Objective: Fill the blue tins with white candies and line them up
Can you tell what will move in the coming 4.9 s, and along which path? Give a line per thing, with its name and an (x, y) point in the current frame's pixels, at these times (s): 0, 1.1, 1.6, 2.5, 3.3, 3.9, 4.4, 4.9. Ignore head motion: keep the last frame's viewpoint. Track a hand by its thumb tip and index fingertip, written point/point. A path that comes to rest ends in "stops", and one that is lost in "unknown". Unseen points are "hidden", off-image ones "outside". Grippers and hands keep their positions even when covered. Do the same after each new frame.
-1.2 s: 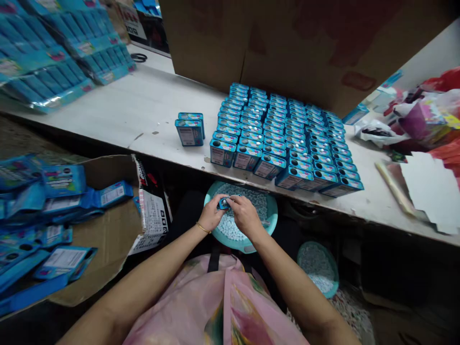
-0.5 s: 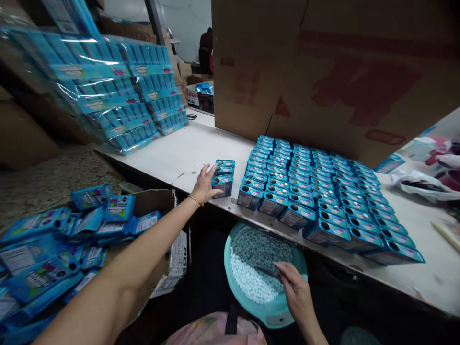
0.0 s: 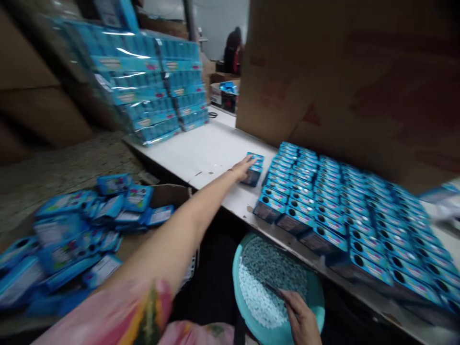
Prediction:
blue candy tin: hidden (145, 210) (236, 335) (273, 272) (257, 255) (264, 259) (269, 268) (271, 262)
clear plastic scoop: (273, 288) (277, 296) (269, 298) (294, 285) (269, 289) (291, 286) (289, 279) (304, 283)
left hand: (249, 177)/(259, 160) (157, 220)/(139, 196) (235, 319)/(242, 304) (272, 280)/(278, 264) (260, 266)/(256, 248) (264, 268)/(265, 252) (266, 274)/(272, 260) (266, 271)/(273, 258)
right hand: (289, 304)/(280, 293) (293, 305)/(287, 301) (275, 305)/(269, 302) (317, 299)/(310, 297) (280, 300)/(273, 296) (314, 310)/(297, 293) (309, 293)/(301, 291) (325, 302)/(311, 288)

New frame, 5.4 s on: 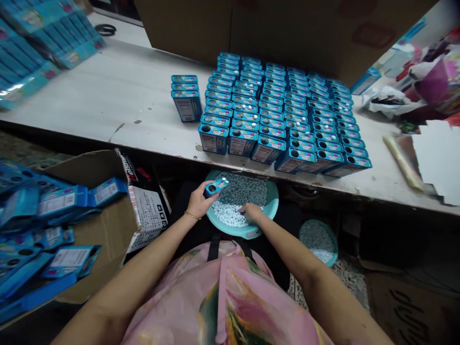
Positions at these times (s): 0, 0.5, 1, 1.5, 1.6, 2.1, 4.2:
blue candy tin: (216, 187) (223, 190) (225, 192) (218, 190) (218, 190) (222, 191) (224, 194)
clear plastic scoop: (249, 194) (243, 196) (241, 195) (235, 207) (238, 210) (243, 201) hidden
left hand: (218, 194)/(215, 183) (223, 196)/(224, 184) (223, 198)/(225, 186) (219, 196)/(218, 184) (220, 195)/(218, 184) (221, 197)/(221, 185) (221, 201)/(225, 188)

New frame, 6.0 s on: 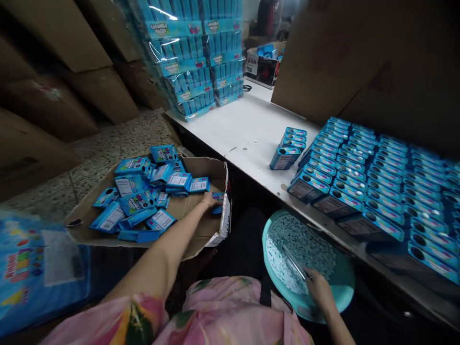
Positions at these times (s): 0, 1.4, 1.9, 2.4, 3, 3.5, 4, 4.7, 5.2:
blue candy tin: (218, 196) (252, 261) (265, 251) (302, 234) (299, 237) (302, 238) (287, 227) (294, 228) (300, 238)
clear plastic scoop: (295, 265) (287, 253) (304, 258) (331, 251) (319, 245) (324, 251) (315, 245) (318, 257) (319, 250)
left hand: (221, 203)/(217, 196) (239, 270)/(263, 246) (266, 256)/(271, 241) (301, 242)/(303, 228) (296, 244)/(300, 232) (300, 246)/(303, 229) (290, 236)/(284, 221) (295, 237)/(293, 223) (297, 244)/(303, 234)
right hand: (309, 277)/(302, 268) (305, 273)/(292, 265) (320, 281)/(305, 265) (356, 274)/(336, 261) (334, 253)/(330, 249) (346, 262)/(334, 255) (320, 265)/(315, 263) (339, 279)/(323, 269) (337, 261)/(329, 254)

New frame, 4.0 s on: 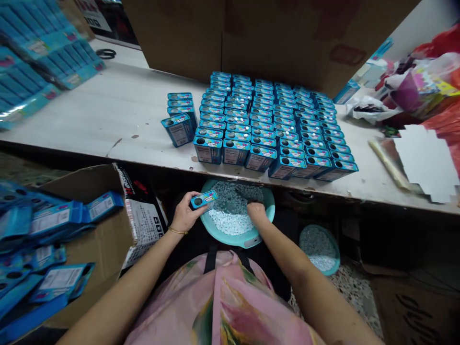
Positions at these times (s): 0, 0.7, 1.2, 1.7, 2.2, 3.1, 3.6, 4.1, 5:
blue candy tin: (204, 200) (213, 197) (223, 202) (210, 198) (211, 197) (216, 200) (209, 199) (215, 200) (213, 203)
clear plastic scoop: (242, 197) (240, 207) (232, 203) (232, 211) (236, 214) (241, 204) (234, 222) (238, 208) (241, 206)
left hand: (208, 207)/(201, 196) (215, 204)/(212, 193) (222, 208)/(224, 196) (212, 203)/(209, 194) (214, 203)/(211, 193) (216, 206)/(214, 195) (211, 206)/(208, 195) (216, 206)/(214, 195) (213, 210)/(211, 198)
right hand: (249, 210)/(247, 211) (255, 213)/(245, 213) (243, 203)/(241, 201) (243, 216)/(239, 216) (251, 219)/(243, 215) (258, 209)/(252, 210) (241, 224)/(235, 223) (254, 214)/(245, 210) (255, 209)/(248, 209)

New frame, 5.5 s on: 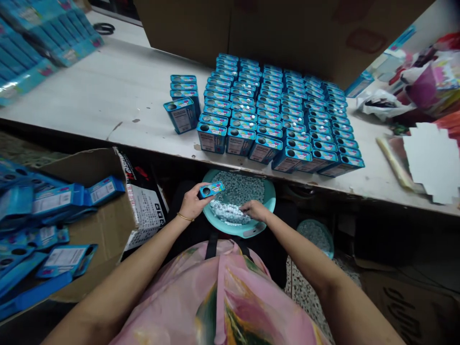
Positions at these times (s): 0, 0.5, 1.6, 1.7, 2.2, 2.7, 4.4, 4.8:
blue candy tin: (181, 115) (181, 115) (181, 115) (179, 112) (184, 93) stops
blue candy tin: (211, 190) (222, 194) (171, 131) (175, 125) (185, 110) stops
blue candy tin: hidden hidden hidden hidden hidden hidden (178, 257) (195, 200)
clear plastic scoop: (229, 209) hidden (227, 217) (231, 216) (232, 219) (239, 211) (235, 201) (227, 208)
left hand: (213, 197)/(210, 186) (222, 199)/(223, 187) (177, 138)/(162, 118) (179, 132)/(164, 107) (162, 129)/(137, 112) (69, 213)/(58, 195) (177, 273)/(186, 245) (198, 204)/(193, 192)

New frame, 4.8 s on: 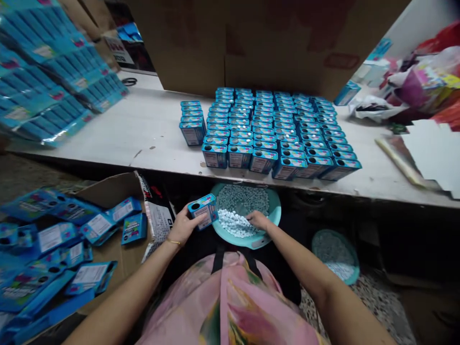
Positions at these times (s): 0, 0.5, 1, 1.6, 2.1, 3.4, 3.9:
blue candy tin: (203, 211) (225, 199) (231, 202) (221, 198) stops
clear plastic scoop: (234, 218) (243, 199) (240, 200) (240, 210) (239, 216) hidden (244, 209)
left hand: (205, 214)/(201, 204) (225, 205)/(225, 194) (229, 207)/(231, 196) (223, 204)/(219, 194) (222, 203)/(217, 193) (219, 203)/(215, 194) (221, 203)/(218, 193)
right hand: (251, 222)/(246, 224) (260, 203)/(256, 207) (252, 199)/(252, 199) unknown

